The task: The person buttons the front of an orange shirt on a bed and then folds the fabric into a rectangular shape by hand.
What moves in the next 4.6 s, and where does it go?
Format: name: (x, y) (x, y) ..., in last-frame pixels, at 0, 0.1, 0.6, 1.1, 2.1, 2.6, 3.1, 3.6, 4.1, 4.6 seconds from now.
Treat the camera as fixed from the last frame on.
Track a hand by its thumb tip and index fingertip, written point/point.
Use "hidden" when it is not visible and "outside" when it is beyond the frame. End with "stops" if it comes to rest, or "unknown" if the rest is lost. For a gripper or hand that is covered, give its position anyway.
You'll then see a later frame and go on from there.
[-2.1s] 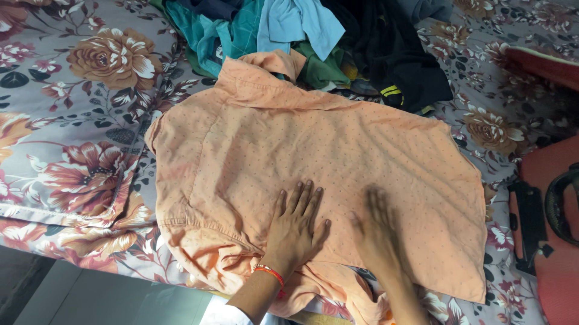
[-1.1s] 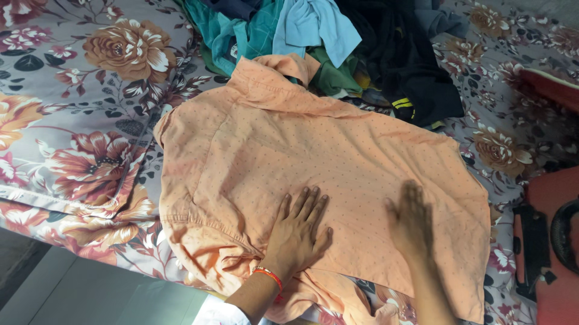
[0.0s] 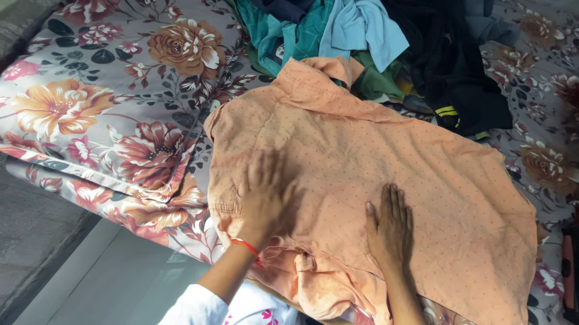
left hand: (296, 183)/(281, 149) (272, 183)/(253, 152) (241, 171)/(228, 148) (316, 200)/(308, 166) (364, 223)/(360, 190) (364, 224)/(360, 190) (364, 221)/(361, 188) (364, 220)/(361, 188) (354, 276)/(373, 247) (359, 228)/(366, 210)
right hand: (368, 206)/(389, 186) (369, 205)/(389, 185) (369, 205)/(388, 186) (371, 205)/(389, 186) (370, 207)/(389, 187) (457, 237)/(486, 225) (414, 257)/(442, 237) (511, 298)/(512, 277) outside/(519, 321) (537, 295)/(530, 290)

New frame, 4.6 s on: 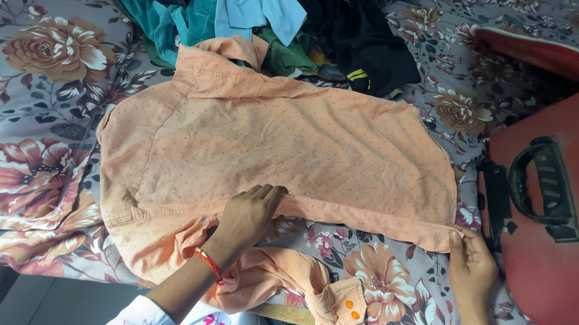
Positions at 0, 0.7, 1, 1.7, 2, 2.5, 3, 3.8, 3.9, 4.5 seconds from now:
orange dotted shirt: (271, 161) (272, 139) (270, 135) (265, 135) (270, 137) (275, 135) (273, 130) (281, 133) (279, 143) (262, 137)
left hand: (278, 210)/(282, 190) (283, 163)/(292, 147) (340, 208)/(348, 190) (356, 211)/(371, 185) (357, 213)/(373, 187) (331, 179)/(332, 156) (280, 159)/(275, 157) (229, 154)/(235, 137) (199, 173)/(207, 156) (156, 226)/(157, 184)
right hand: (454, 233)/(449, 229) (451, 206)/(460, 203) (409, 242)/(451, 245) (468, 248)/(477, 243) (438, 233)/(428, 231) (443, 210)/(444, 203) (434, 200)/(440, 205) (416, 198)/(425, 196) (353, 233)/(354, 217) (329, 208)/(319, 191)

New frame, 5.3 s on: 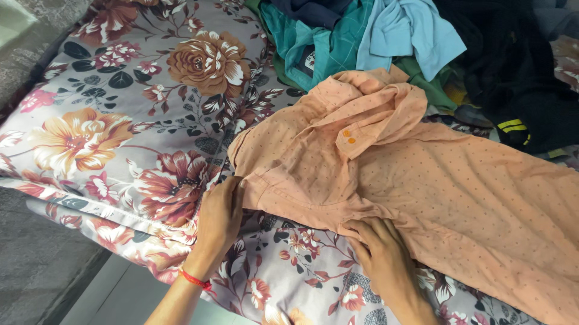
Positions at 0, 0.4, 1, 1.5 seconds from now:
left hand: (242, 187)/(242, 182) (237, 189)/(237, 176) (329, 218)/(324, 183) (326, 216)/(321, 183)
right hand: (351, 240)/(352, 224) (356, 245)/(354, 228) (367, 194)/(374, 188) (364, 152)/(384, 143)

